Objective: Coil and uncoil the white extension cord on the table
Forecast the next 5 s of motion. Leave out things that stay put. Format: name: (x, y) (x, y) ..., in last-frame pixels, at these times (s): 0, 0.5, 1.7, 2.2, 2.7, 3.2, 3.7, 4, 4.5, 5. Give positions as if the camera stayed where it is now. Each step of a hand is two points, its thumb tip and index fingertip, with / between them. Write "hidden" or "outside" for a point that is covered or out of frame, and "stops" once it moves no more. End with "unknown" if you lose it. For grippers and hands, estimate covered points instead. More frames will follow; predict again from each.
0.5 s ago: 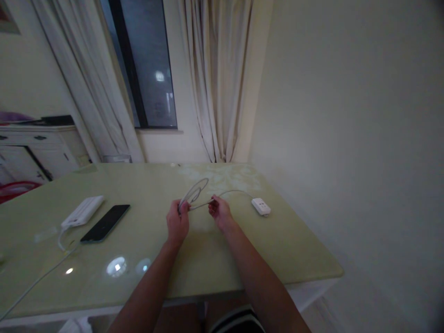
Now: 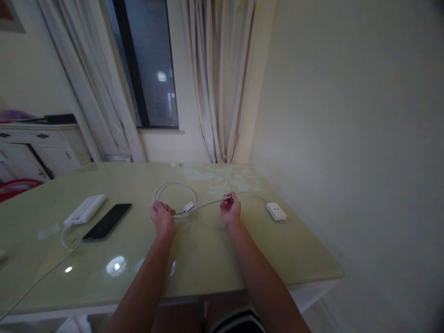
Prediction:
white extension cord: (276, 212) (280, 214) (287, 217) (274, 220) (275, 220) (279, 225) (286, 237) (288, 237) (295, 244) (294, 243)
left hand: (157, 199)/(161, 205) (163, 200)/(163, 201) (199, 208)/(196, 211) (194, 205)/(194, 210) (170, 202)/(162, 198) (184, 199)/(188, 191) (184, 198)/(189, 194) (173, 206)/(169, 200) (176, 209)/(179, 199) (178, 213)/(185, 202)

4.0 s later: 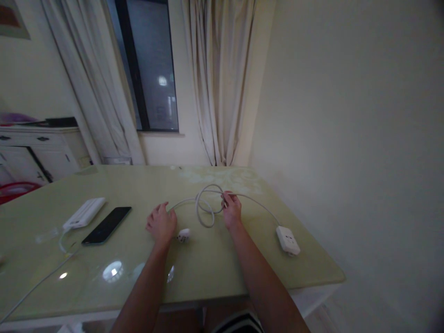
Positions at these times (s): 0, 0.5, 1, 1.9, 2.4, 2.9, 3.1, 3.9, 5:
white extension cord: (288, 240) (296, 248) (295, 247) (279, 235) (277, 233) (290, 241) (283, 237) (289, 242) (287, 243)
left hand: (173, 209)/(169, 204) (176, 212)/(179, 202) (178, 217)/(185, 205) (192, 212)/(194, 208) (191, 207)/(192, 206) (187, 212)/(189, 207) (187, 211)/(190, 207) (195, 211)/(196, 204) (194, 211)/(198, 209)
right hand: (224, 194)/(225, 193) (233, 194)/(234, 193) unknown

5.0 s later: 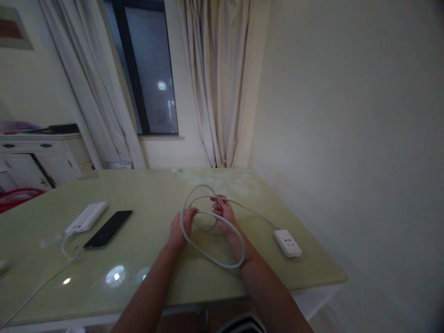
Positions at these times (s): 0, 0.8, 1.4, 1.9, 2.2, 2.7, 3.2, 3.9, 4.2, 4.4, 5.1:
white extension cord: (288, 243) (304, 256) (306, 259) (283, 264) (280, 268) (263, 229) (229, 206) (221, 194) (224, 196) (225, 196) (228, 198)
left hand: (194, 214)/(198, 212) (177, 209)/(181, 202) (177, 208)/(181, 202) (198, 216)/(199, 202) (191, 214)/(195, 207) (177, 213)/(171, 199) (192, 217)/(201, 215) (186, 206)/(186, 204) (184, 206)/(181, 203) (184, 207)/(184, 200) (183, 222)/(184, 213)
right hand: (216, 197)/(218, 197) (231, 193)/(233, 192) (227, 194)/(228, 192) (198, 212)/(199, 210) (215, 196)/(209, 203) (235, 194)/(230, 199) (219, 200)/(219, 203) (229, 199)/(230, 199) (230, 199)/(231, 200) (232, 199)/(233, 200) (235, 201)/(242, 196)

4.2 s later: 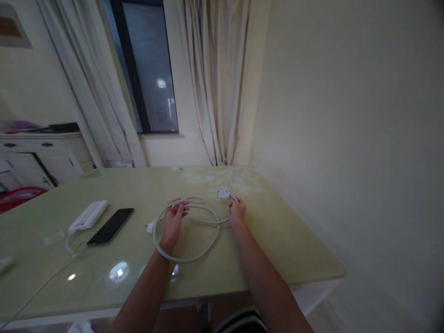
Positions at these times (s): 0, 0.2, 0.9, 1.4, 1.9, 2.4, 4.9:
white extension cord: (224, 193) (225, 193) (229, 196) (230, 197) (225, 196) (229, 198) (354, 89)
left hand: (185, 203)/(182, 200) (184, 204)/(185, 198) (184, 219)/(185, 210) (189, 212)/(191, 199) (177, 219)/(178, 214) (191, 204)/(191, 206) (79, 182)/(86, 172)
right hand: (230, 196)/(232, 198) (232, 197)/(233, 198) (236, 199)/(242, 194) (218, 192)/(214, 198) (225, 189)/(217, 190) (236, 206)/(235, 197) (314, 89)/(302, 105)

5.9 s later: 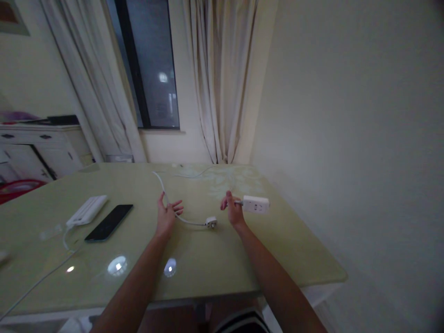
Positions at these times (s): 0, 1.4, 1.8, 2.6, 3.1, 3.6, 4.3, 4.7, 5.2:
white extension cord: (255, 204) (202, 192) (196, 199) (195, 211) (200, 215) (137, 209) (197, 217) (204, 224) (206, 228)
left hand: (172, 204)/(163, 193) (206, 214)/(204, 216) (201, 210)/(204, 221) (184, 204)/(182, 216) (203, 216)/(204, 214) unknown
right hand: (229, 192)/(224, 210) (208, 210)/(200, 213) (206, 212)/(203, 224) (210, 207)/(212, 217) (206, 212)/(207, 218) (214, 203)/(218, 208) (212, 206)/(213, 208) (209, 213)/(214, 193) (210, 203)/(214, 201)

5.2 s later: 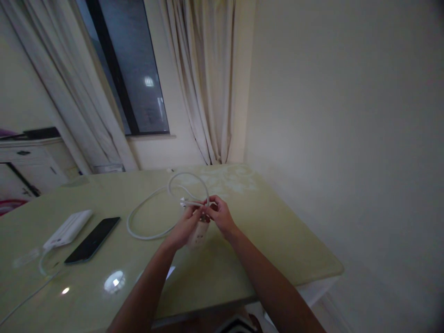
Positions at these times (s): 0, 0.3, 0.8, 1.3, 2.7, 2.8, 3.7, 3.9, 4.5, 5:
white extension cord: (198, 233) (194, 232) (185, 246) (127, 216) (190, 203) (194, 205) (113, 199) (105, 193) (125, 181) (163, 196)
left hand: (204, 208)/(204, 206) (202, 219)/(202, 203) (204, 220)/(205, 205) (162, 206)/(173, 210) (195, 217)/(194, 228) (197, 220)/(196, 230) (112, 227)/(104, 232) (116, 214)/(110, 221) (134, 205)/(139, 208) (168, 205)/(176, 214)
right hand: (200, 207)/(205, 204) (207, 204)/(210, 203) (200, 213)/(198, 209) (186, 228)/(194, 230) (207, 206)/(206, 193) (207, 206)/(205, 193) (204, 213)/(210, 211) (200, 212)/(207, 223) (224, 190)/(222, 199) (199, 217)/(192, 208)

